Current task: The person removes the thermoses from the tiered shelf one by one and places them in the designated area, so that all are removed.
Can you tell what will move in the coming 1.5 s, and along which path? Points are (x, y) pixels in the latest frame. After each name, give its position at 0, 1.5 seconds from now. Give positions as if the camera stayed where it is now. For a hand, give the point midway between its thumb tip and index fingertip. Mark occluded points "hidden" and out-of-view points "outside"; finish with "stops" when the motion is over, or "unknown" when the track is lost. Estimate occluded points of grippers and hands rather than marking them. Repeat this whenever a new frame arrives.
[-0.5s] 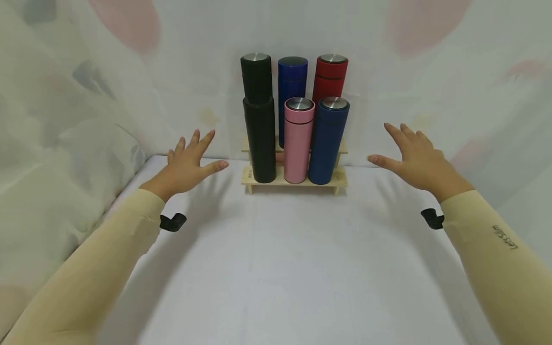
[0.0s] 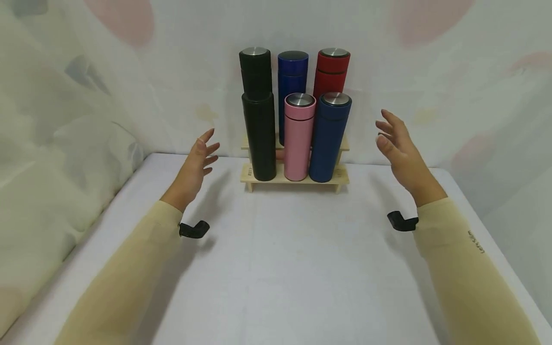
left hand: (201, 133) (239, 169)
right hand: (374, 121) (332, 140)

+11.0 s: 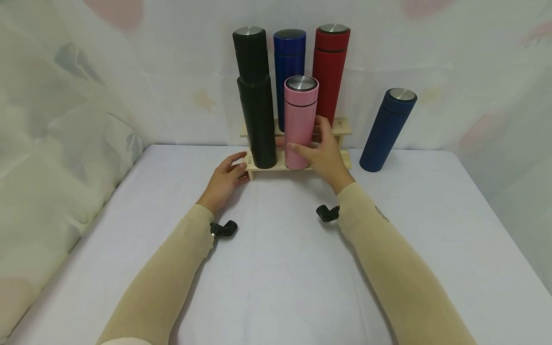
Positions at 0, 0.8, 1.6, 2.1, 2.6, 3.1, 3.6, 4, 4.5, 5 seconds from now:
pink thermos: (299, 124) (324, 119) (363, 113) (397, 102) (419, 98) (442, 99) (442, 110) (433, 119) (422, 129) (421, 134)
right hand: (292, 129) (315, 125) (352, 120) (383, 109) (405, 106) (426, 108) (430, 114) (424, 121) (414, 130) (411, 135)

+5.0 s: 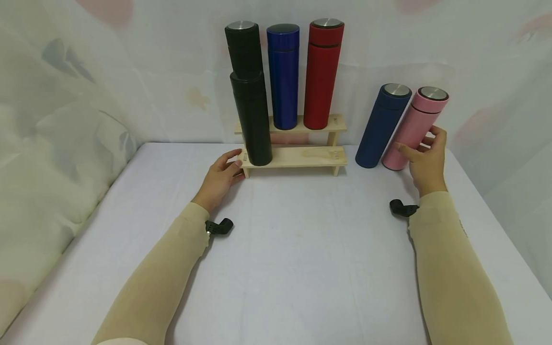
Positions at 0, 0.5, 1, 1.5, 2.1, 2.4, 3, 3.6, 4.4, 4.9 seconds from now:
right hand: (407, 131) (406, 131) (407, 131) (429, 122) (450, 111) (457, 105) (448, 95) (409, 99) (354, 111) (315, 127)

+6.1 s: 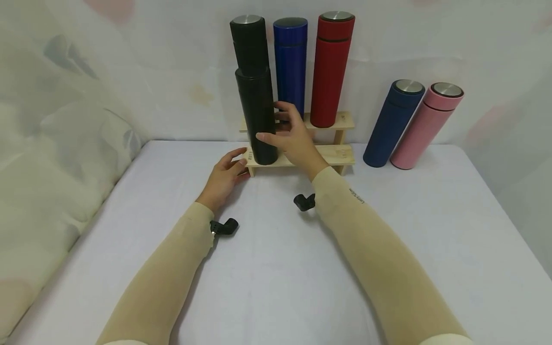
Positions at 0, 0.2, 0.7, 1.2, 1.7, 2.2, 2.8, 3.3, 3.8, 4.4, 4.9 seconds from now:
all-black thermos: (259, 117) (258, 116) (259, 116) (260, 117) (272, 119) (293, 121) (322, 123) (361, 112) (397, 104) (452, 88) (486, 83)
right hand: (260, 117) (258, 117) (256, 118) (257, 119) (268, 123) (287, 128) (317, 129) (354, 119) (389, 111) (437, 99) (473, 95)

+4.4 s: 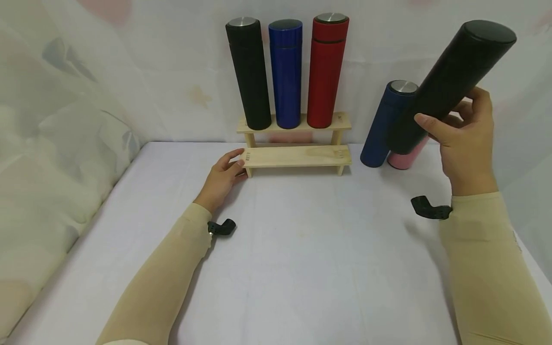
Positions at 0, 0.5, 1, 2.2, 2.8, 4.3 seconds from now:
all-black thermos: (445, 88) (479, 83) (494, 88) (456, 125) stops
right hand: (431, 99) (467, 95) (487, 95) (452, 127) (450, 129) (507, 101)

